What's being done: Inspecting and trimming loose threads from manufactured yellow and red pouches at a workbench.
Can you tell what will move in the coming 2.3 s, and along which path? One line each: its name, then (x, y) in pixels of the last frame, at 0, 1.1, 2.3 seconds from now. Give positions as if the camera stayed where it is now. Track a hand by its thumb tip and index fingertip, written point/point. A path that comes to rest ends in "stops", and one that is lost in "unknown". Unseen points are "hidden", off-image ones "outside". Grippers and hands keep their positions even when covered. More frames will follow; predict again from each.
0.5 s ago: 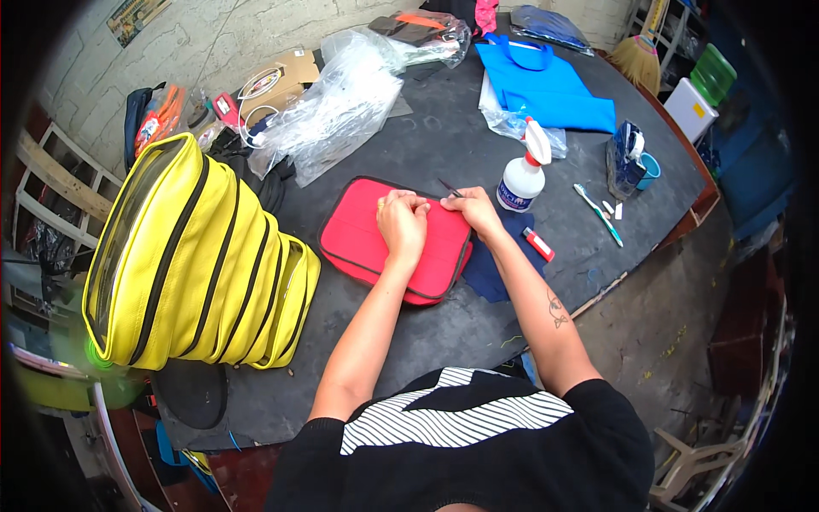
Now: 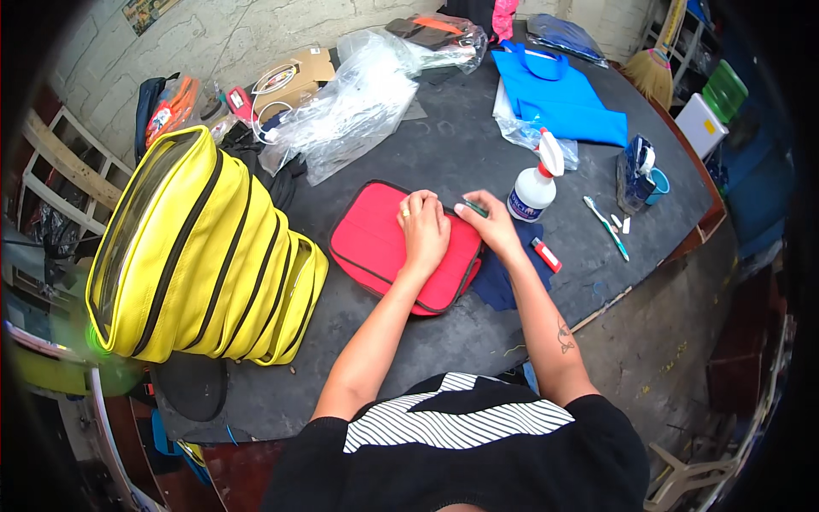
red zip pouch with black trim: (403, 248) (446, 200) (432, 217)
small thread snips: (473, 207) (539, 201) (507, 236)
left hand: (439, 213)/(436, 208) (449, 213)/(438, 215) (367, 166)/(404, 179)
right hand: (458, 211)/(463, 207) (533, 196)/(531, 190) (476, 272)/(478, 239)

